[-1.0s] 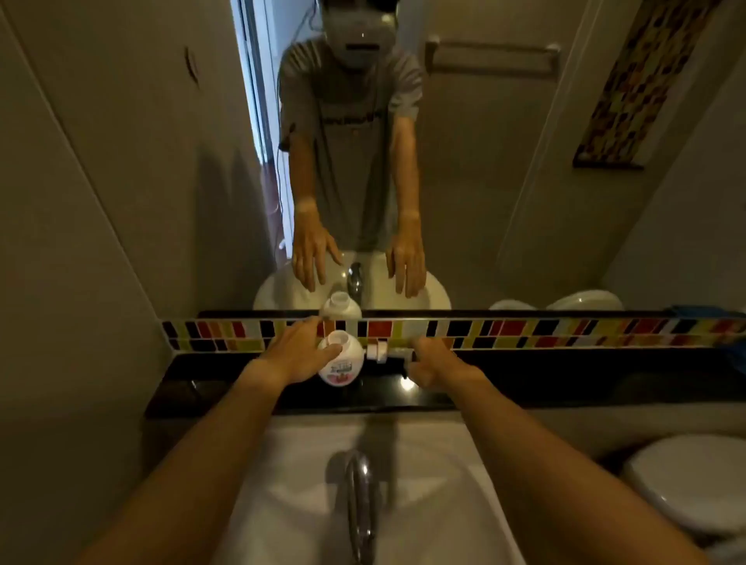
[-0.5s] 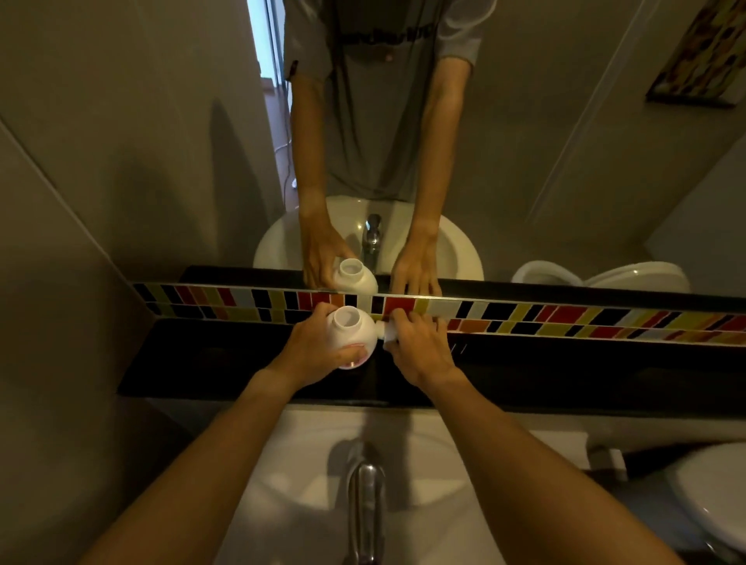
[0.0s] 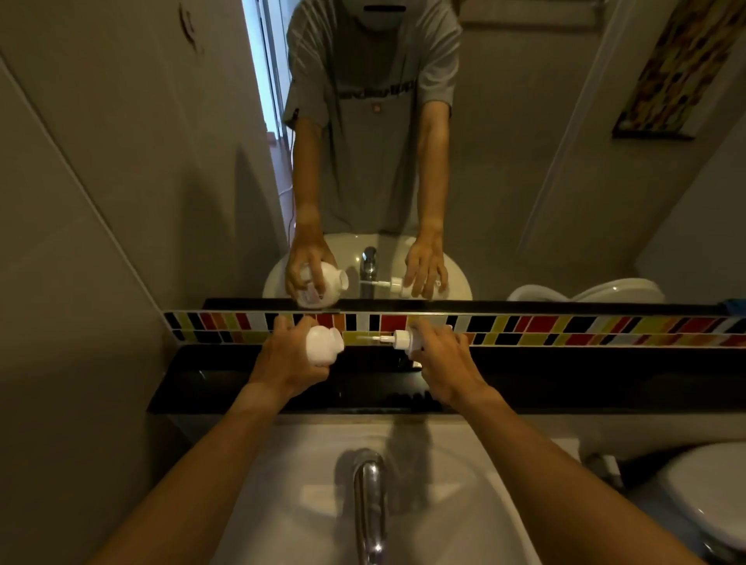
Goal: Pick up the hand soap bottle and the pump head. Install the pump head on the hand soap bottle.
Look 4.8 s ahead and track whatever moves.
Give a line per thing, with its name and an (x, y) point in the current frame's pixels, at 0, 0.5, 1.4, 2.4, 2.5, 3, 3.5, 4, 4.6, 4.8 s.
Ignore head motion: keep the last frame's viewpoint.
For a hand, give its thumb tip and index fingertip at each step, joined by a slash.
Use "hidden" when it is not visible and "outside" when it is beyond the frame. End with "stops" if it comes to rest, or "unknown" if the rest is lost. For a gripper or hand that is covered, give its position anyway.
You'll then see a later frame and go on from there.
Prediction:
white hand soap bottle with pink label: (317, 347) (348, 362) (366, 363) (366, 349) (369, 347) (388, 353) (385, 355) (381, 349) (400, 354) (395, 359)
white pump head: (403, 340) (394, 352) (403, 300) (407, 283) (408, 278) (425, 282) (431, 283) (421, 279) (425, 271) (419, 274)
left hand: (333, 373)/(318, 328) (366, 389)/(353, 335) (399, 363)/(368, 319) (395, 337)/(361, 301) (391, 337)/(358, 302) (402, 334)/(378, 314) (396, 337)/(386, 318) (400, 337)/(383, 309) (396, 341)/(399, 316) (396, 345)/(391, 317)
right hand: (414, 358)/(407, 325) (401, 376)/(388, 339) (375, 310)/(387, 306) (378, 288)/(389, 299) (392, 287)/(390, 297) (406, 297)/(399, 304) (399, 290)/(390, 304) (412, 299)/(396, 301) (453, 216)/(407, 240) (444, 230)/(403, 246)

